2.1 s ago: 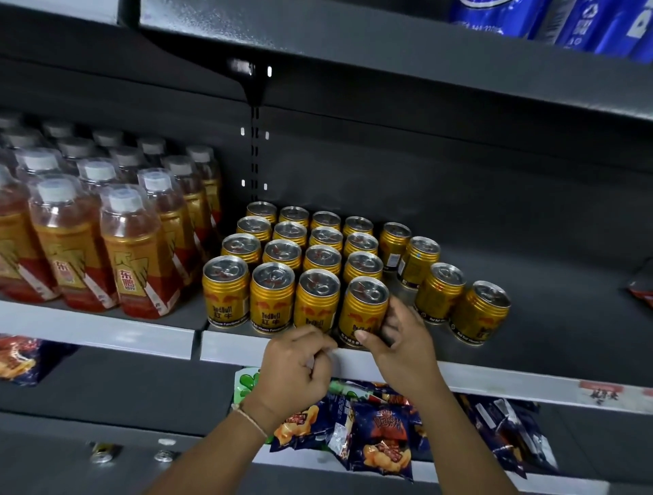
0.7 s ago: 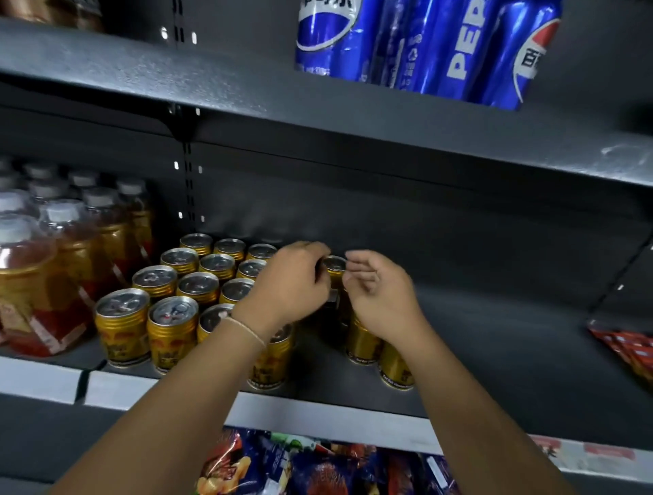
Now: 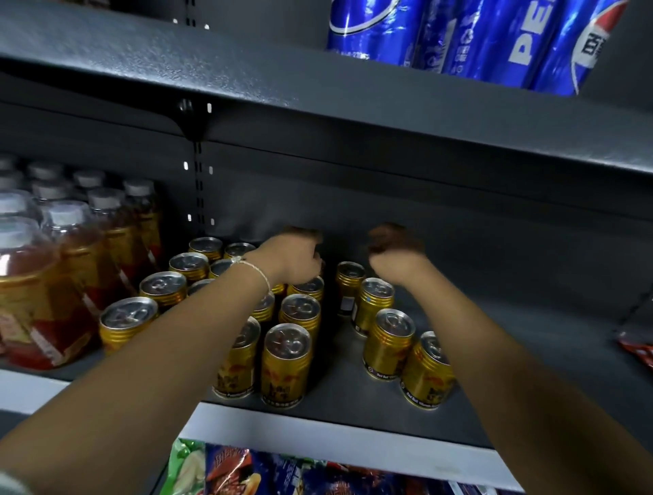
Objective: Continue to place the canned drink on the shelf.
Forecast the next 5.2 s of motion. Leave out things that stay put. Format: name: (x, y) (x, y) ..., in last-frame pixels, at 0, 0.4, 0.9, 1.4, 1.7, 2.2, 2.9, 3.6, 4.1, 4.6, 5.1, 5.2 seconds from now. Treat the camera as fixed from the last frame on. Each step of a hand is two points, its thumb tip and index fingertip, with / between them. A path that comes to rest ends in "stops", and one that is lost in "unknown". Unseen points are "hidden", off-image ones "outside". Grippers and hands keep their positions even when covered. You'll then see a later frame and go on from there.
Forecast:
gold Red Bull can: (373, 305) (373, 305) (373, 305) (373, 305) (373, 305) (367, 309) (345, 316) (340, 313) (339, 310) (341, 301) stops
gold Red Bull can: (388, 343) (388, 343) (388, 343) (388, 343) (388, 343) (388, 343) (388, 343) (388, 343) (388, 343) (386, 344) (365, 347) (358, 346)
left hand: (317, 257)/(319, 243) (314, 279)/(309, 265) (313, 279)/(308, 261) (313, 279)/(311, 259) (313, 279)/(310, 259) (309, 281)/(305, 277) (300, 292)/(300, 289) (298, 302)/(304, 291) (299, 302)/(305, 286) (317, 297)/(322, 290) (302, 301)/(310, 298) (296, 301)/(301, 294)
right hand: (369, 251)/(368, 238) (328, 277)/(350, 264) (341, 286)/(339, 258) (343, 280)/(341, 258) (341, 279)/(347, 251) (359, 295)/(368, 278) (327, 295)/(357, 294) (331, 311)/(350, 294) (332, 307)/(350, 296) (383, 338)/(370, 304) (355, 330)/(366, 294) (345, 324)/(361, 294)

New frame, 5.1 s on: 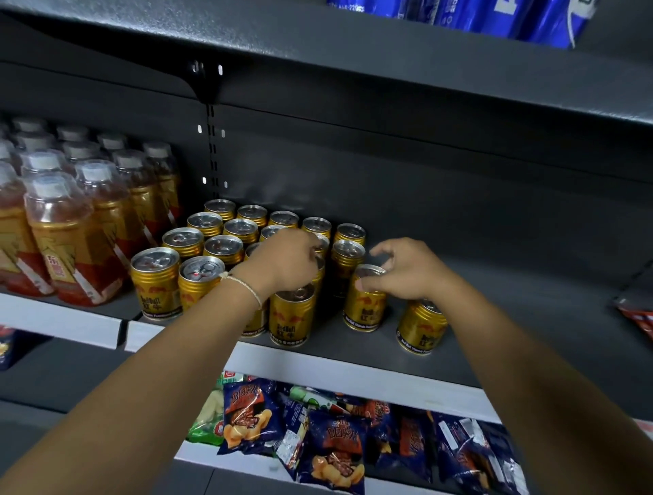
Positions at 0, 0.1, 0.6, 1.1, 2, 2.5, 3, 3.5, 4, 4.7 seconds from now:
gold Red Bull can: (365, 299) (359, 297) (348, 297) (348, 295) (344, 292) (342, 278) stops
gold Red Bull can: (422, 326) (422, 326) (422, 326) (422, 326) (422, 326) (422, 326) (421, 323) (349, 322) (336, 323) (334, 321)
left hand: (308, 255)/(316, 254) (302, 255)/(307, 250) (308, 276)/(308, 267) (306, 279)/(311, 266) (305, 275)/(310, 267) (381, 302)/(393, 267) (392, 335)/(404, 307) (308, 286)/(332, 262) (297, 306)/(313, 269) (296, 312)/(316, 273)
right hand: (356, 283)/(369, 252) (347, 277)/(363, 252) (329, 284)/(353, 259) (334, 312)/(354, 291) (339, 303)/(364, 286) (419, 331)/(464, 289) (396, 343)/(423, 314) (328, 339)/(358, 314) (334, 356)/(359, 315) (332, 346)/(354, 314)

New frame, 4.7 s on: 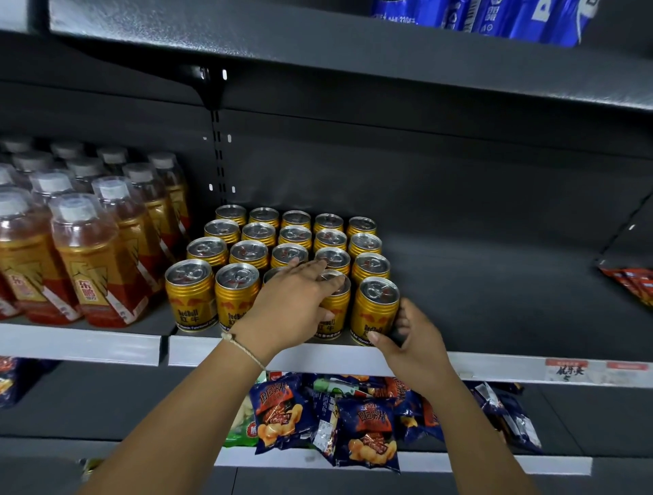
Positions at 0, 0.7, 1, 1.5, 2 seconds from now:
left hand: (333, 307)/(347, 267) (339, 309)/(338, 261) (287, 307)/(287, 248) (293, 306)/(286, 268) (293, 312)/(286, 259)
right hand: (368, 334)/(382, 302) (360, 334)/(378, 303) (355, 335)/(392, 285) (351, 332)/(383, 288) (352, 331)/(381, 290)

